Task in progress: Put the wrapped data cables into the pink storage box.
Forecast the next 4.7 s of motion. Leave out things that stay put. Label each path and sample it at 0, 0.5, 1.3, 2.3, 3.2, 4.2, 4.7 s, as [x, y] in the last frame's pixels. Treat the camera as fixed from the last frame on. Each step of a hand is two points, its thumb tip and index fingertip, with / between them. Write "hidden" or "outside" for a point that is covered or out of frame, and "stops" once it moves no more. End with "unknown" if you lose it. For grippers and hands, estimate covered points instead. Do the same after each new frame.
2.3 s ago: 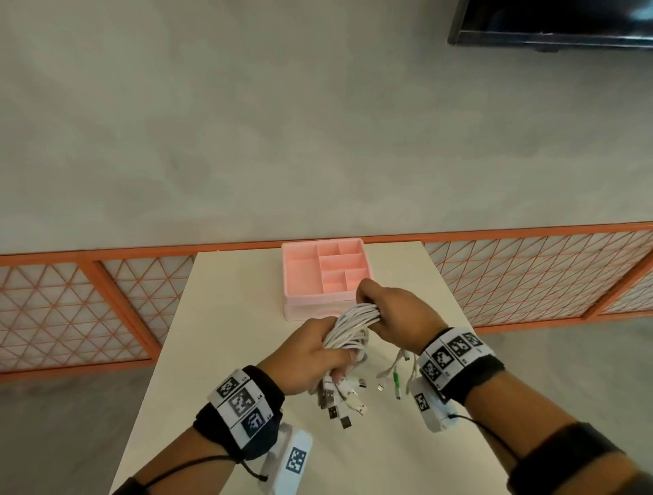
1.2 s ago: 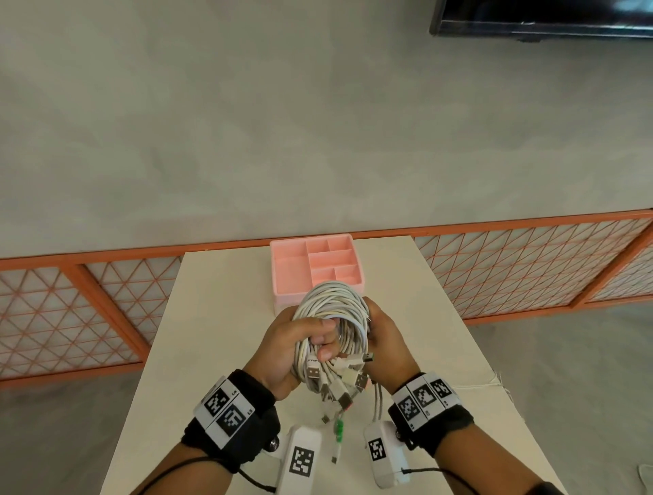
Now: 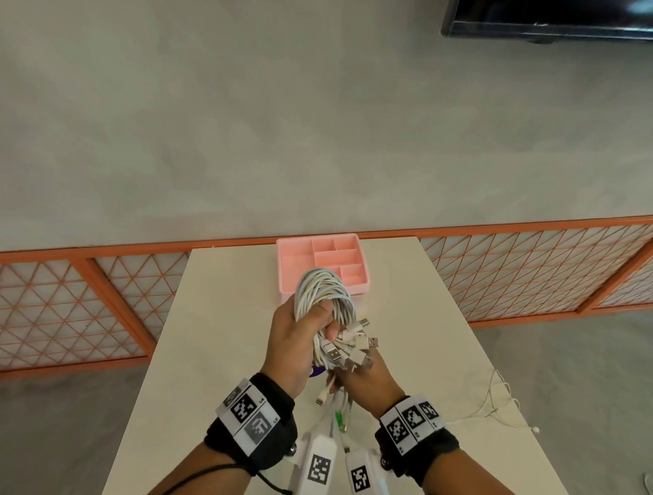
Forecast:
bundle of white data cables: [326, 316] [313, 321] [314, 327] [321, 335] [315, 330] [320, 319] [296, 298]
left hand: [328, 300]/[336, 305] [330, 309]/[316, 298] [348, 342]/[321, 320] [348, 401]/[327, 329] [341, 368]/[322, 326] [319, 315]/[325, 304] [299, 286]/[296, 289]
right hand: [327, 355]/[321, 354] [316, 371]/[323, 377] [327, 381]/[308, 362] [332, 351]/[317, 366] [337, 345]/[328, 367] [360, 307]/[345, 310] [331, 353]/[330, 368]

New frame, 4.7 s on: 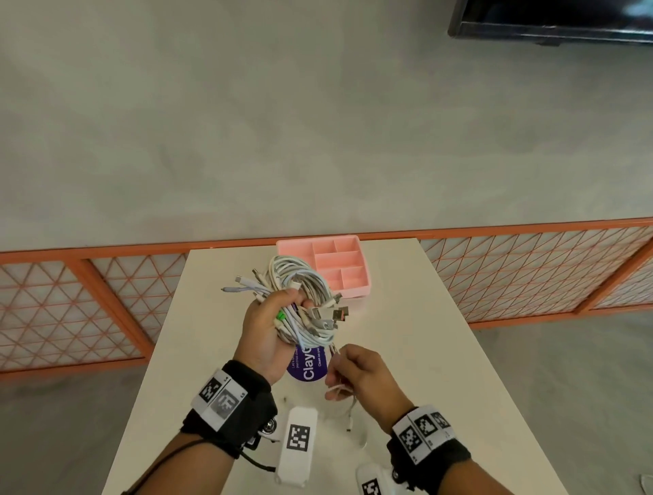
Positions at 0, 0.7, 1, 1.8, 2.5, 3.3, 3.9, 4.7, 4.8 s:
bundle of white data cables: [299, 303] [274, 302] [311, 338] [271, 326] [221, 286] [302, 307] [270, 290] [245, 300] [246, 312]
left hand: [302, 292]/[299, 294] [284, 295]/[285, 295] [323, 335]/[321, 328] [277, 301]/[280, 305] [215, 263]/[220, 262] [291, 278]/[301, 282] [245, 262]/[257, 263] [242, 280]/[244, 279] [249, 294]/[253, 295]
right hand: [334, 359]/[333, 374] [318, 392]/[318, 404] [317, 362]/[323, 366] [365, 364]/[367, 361] [507, 431]/[513, 441] [329, 269]/[298, 292] [327, 342]/[327, 353] [324, 416]/[338, 425] [321, 417]/[332, 422]

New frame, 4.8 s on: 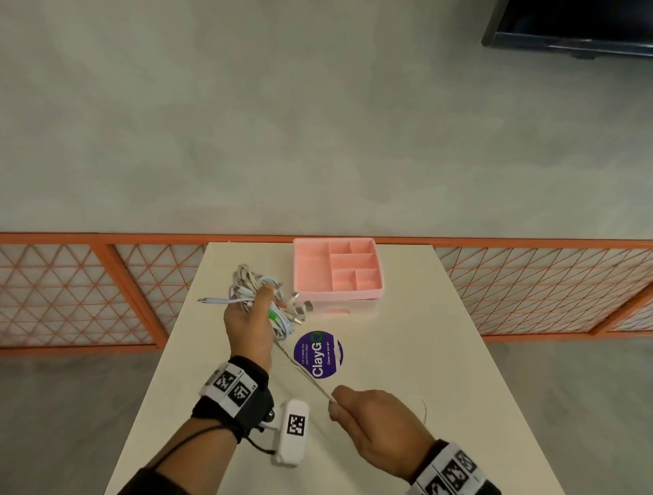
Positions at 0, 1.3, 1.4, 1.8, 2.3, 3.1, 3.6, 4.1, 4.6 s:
bundle of white data cables: [265, 303] [338, 355] [340, 352] [317, 305] [321, 346] [338, 324] [329, 320] [341, 337] [323, 366]
left hand: [269, 286]/[272, 287] [340, 329]/[350, 345] [338, 324]/[351, 340] [308, 279]/[321, 287] [332, 330]/[336, 329] [330, 310]/[340, 312] [325, 305]/[330, 310] [334, 330]/[334, 331] [321, 366]/[324, 367]
right hand: [333, 410]/[343, 417] [357, 295]/[366, 318] [359, 292]/[360, 319] [346, 350]/[332, 353] [323, 369]/[332, 372] [369, 318]/[355, 322] [359, 302]/[329, 307] [353, 343]/[348, 336] [349, 352]/[328, 359]

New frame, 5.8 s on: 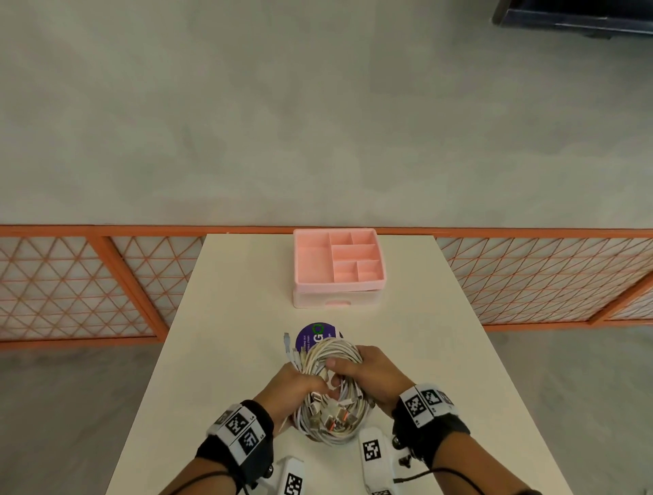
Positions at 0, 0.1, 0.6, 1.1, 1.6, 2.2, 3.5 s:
bundle of white data cables: [331, 391] [329, 390] [310, 395] [309, 374] [302, 360] [301, 363] [344, 314]
translucent drawer of the pink storage box: [338, 299] [338, 299] [338, 299] [338, 299] [338, 299] [338, 299] [356, 330]
left hand: [332, 399]/[341, 374] [330, 392]/[335, 375] [312, 384]/[315, 375] [309, 368]/[311, 358] [300, 356]/[295, 357] [299, 359]/[294, 361] [343, 306]/[339, 320]
right hand: [325, 362]/[327, 369] [326, 361]/[327, 370] [317, 360]/[312, 369] [315, 341]/[313, 360] [348, 314]/[343, 320] [339, 301]/[336, 307] [343, 342]/[341, 347]

